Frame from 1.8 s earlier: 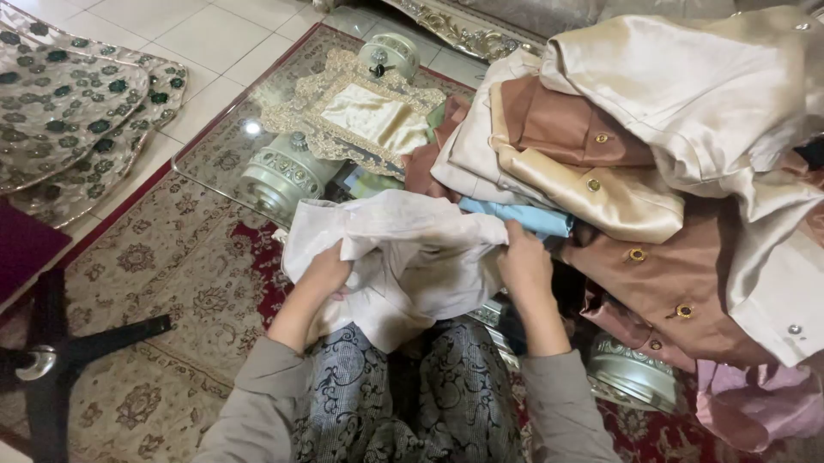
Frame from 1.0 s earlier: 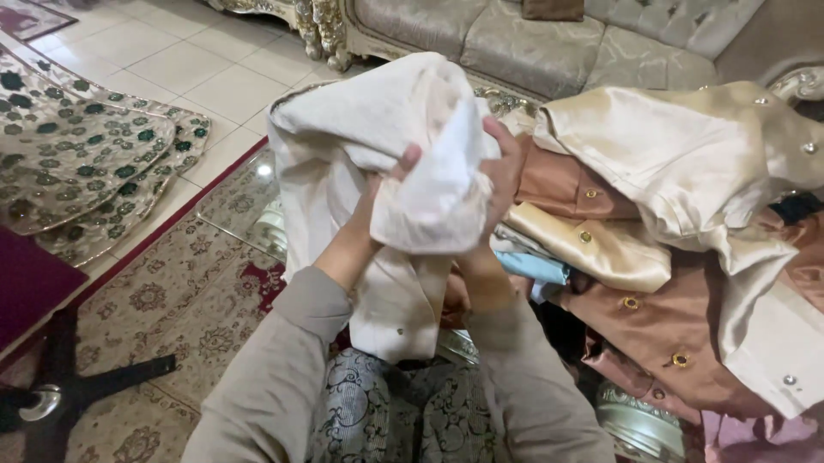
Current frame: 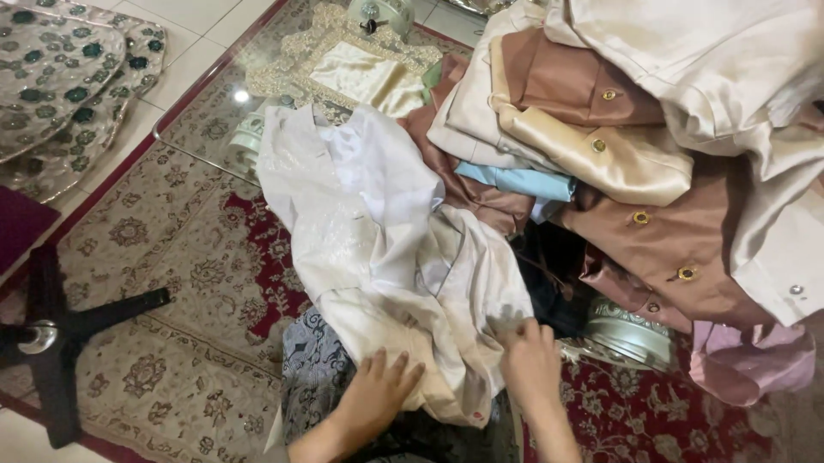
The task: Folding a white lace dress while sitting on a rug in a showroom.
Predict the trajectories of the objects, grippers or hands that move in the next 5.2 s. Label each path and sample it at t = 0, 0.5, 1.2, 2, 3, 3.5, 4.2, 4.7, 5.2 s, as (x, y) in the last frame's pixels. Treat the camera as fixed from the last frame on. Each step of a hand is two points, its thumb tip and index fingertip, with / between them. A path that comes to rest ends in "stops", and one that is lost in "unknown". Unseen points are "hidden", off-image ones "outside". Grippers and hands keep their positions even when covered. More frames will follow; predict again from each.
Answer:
white lace dress: (393, 264) (393, 266) (387, 264) (402, 281) (409, 270) (407, 269) (417, 261) (414, 271) (417, 281)
left hand: (398, 393)/(420, 363) (418, 420)/(427, 364) (402, 328)/(405, 318) (453, 340)/(452, 334) (443, 315)/(442, 303) (345, 166)/(349, 161) (440, 211)/(451, 193) (431, 234)/(424, 242) (443, 262)/(430, 250)
right hand: (504, 351)/(501, 338) (441, 352)/(449, 327) (446, 326)/(447, 298) (463, 353)/(454, 337) (459, 328)/(458, 317) (469, 338)/(472, 351) (447, 275)/(466, 249) (465, 269)/(462, 256) (446, 287)/(446, 279)

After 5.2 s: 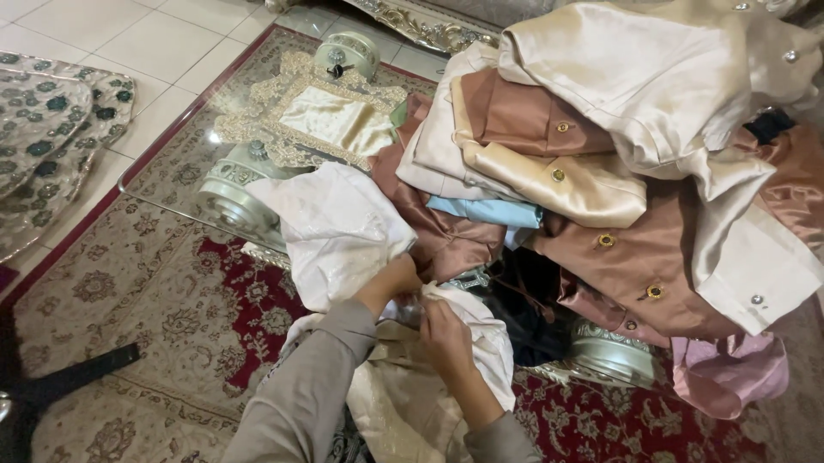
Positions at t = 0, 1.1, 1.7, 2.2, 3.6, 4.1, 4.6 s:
white lace dress: (397, 309) (389, 293) (394, 295) (397, 300) (402, 289) (396, 291) (395, 281)
left hand: (423, 287)/(409, 275) (438, 271)/(454, 245) (423, 243)/(421, 240) (436, 255)/(442, 254) (403, 199)/(399, 184) (428, 242)/(431, 237) (363, 180)/(339, 148)
right hand: (424, 314)/(424, 305) (421, 318)/(453, 286) (425, 315)/(431, 290) (424, 309)/(435, 285) (416, 347)/(427, 297) (409, 316)/(413, 274) (401, 319)/(404, 275)

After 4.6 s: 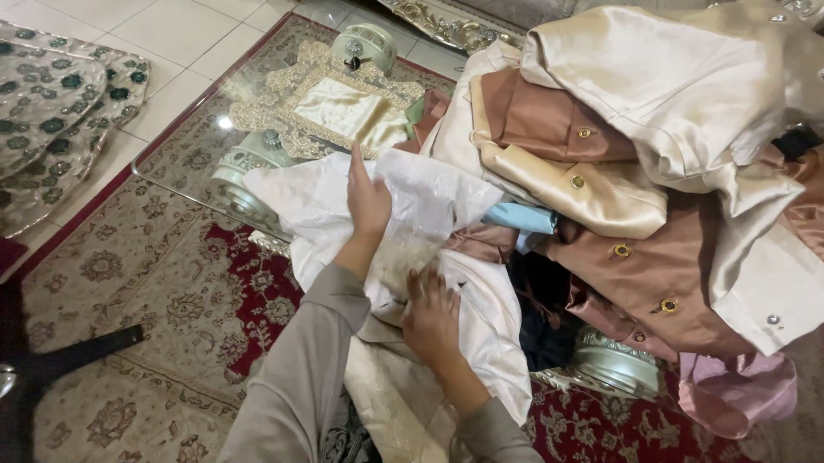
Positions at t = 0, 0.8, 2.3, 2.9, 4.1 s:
white lace dress: (406, 277) (397, 267) (401, 295) (397, 289) (371, 209)
left hand: (378, 173)/(356, 138) (371, 204)/(358, 170) (381, 278)/(386, 265) (368, 272)/(369, 262) (359, 232)/(358, 194)
right hand: (409, 315)/(415, 271) (425, 333)/(424, 293) (455, 335)/(444, 301) (452, 318)/(437, 293) (409, 220)/(404, 190)

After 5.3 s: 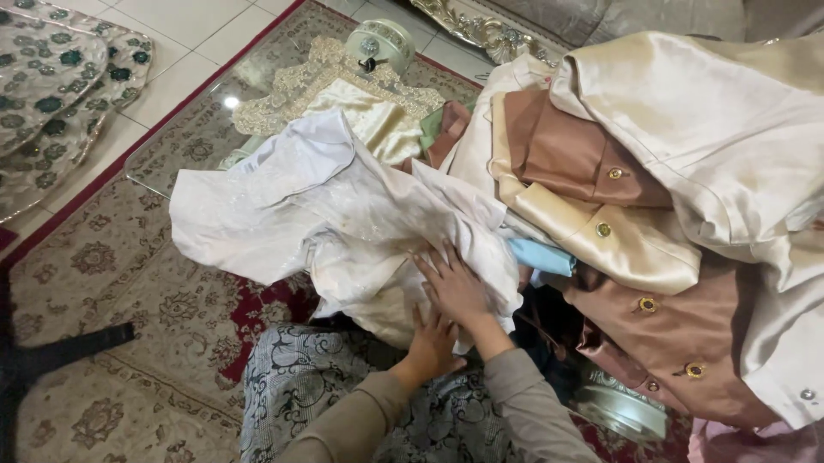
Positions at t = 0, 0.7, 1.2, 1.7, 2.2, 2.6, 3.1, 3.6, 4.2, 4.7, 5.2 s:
white lace dress: (360, 231) (359, 231) (361, 237) (357, 248) (352, 242) (352, 242) (347, 247) (336, 253) stops
left hand: (463, 365)/(461, 314) (386, 307)/(406, 281) (400, 357)/(430, 318) (393, 235)/(418, 208) (377, 253)/(399, 213) (409, 230)/(406, 223) (391, 245)/(387, 227) (381, 238)/(376, 235) (387, 228)/(390, 221) (398, 213)/(385, 222) (418, 240)/(436, 221)
right hand: (427, 285)/(415, 256) (440, 312)/(426, 278) (458, 299)/(426, 275) (436, 268)/(447, 217) (436, 266)/(461, 225) (421, 283)/(425, 256) (444, 258)/(445, 237) (416, 304)/(408, 284) (418, 266)/(433, 236) (435, 248)/(437, 239) (433, 261)/(453, 215)

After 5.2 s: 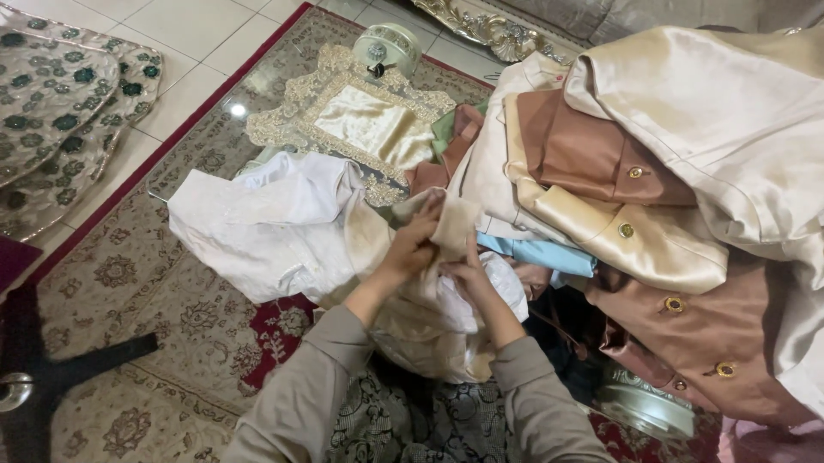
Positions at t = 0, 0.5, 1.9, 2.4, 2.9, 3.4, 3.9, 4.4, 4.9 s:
white lace dress: (354, 257) (355, 264) (356, 235) (364, 234) (365, 230) (358, 229) (370, 225) (338, 193) (354, 213)
left hand: (433, 244)/(450, 225) (368, 241)/(386, 216) (359, 208)/(355, 177) (359, 225)/(345, 200) (384, 244)/(387, 211) (326, 220)/(316, 192) (284, 216)/(291, 197) (220, 144)/(210, 106) (256, 197)/(263, 178)
right hand: (447, 265)/(466, 218) (443, 288)/(440, 277) (427, 218)/(406, 188) (469, 172)/(470, 148) (442, 202)/(444, 170) (364, 249)/(351, 223) (324, 206)/(313, 193) (271, 139)/(257, 103) (289, 186)/(280, 181)

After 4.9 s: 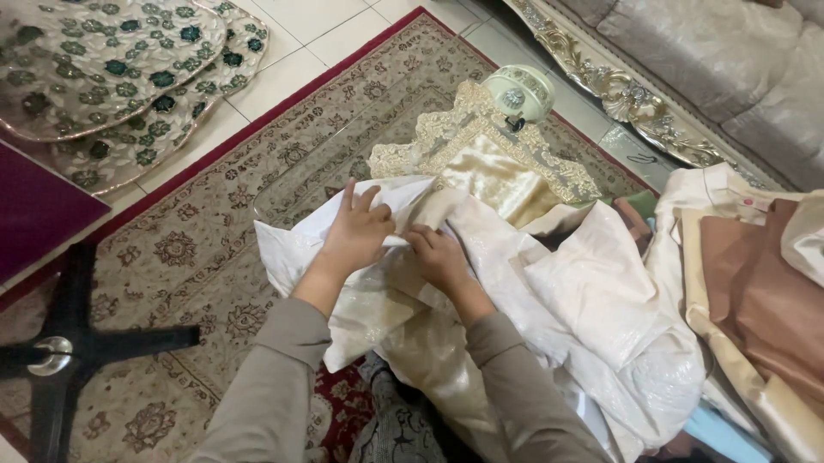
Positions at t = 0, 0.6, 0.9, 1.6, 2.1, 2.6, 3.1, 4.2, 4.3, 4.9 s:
white lace dress: (483, 296) (486, 319) (493, 320) (493, 316) (495, 314) (490, 297) (456, 287) (454, 289) (457, 293) (455, 296)
left hand: (379, 247)/(390, 227) (398, 221)/(395, 212) (418, 283)/(409, 252) (424, 298)/(440, 278) (404, 247)/(411, 222) (392, 209)/(395, 180) (427, 276)/(420, 245) (424, 317)/(439, 289) (419, 308)/(436, 284) (391, 286)/(386, 261)
right hand: (415, 243)/(410, 237) (466, 249)/(468, 240) (464, 270)/(461, 259) (459, 288)/(448, 268) (466, 240)/(461, 223) (432, 226)/(449, 188) (467, 295)/(475, 269) (494, 358)/(476, 328) (506, 375)/(488, 340) (506, 383)/(505, 344)

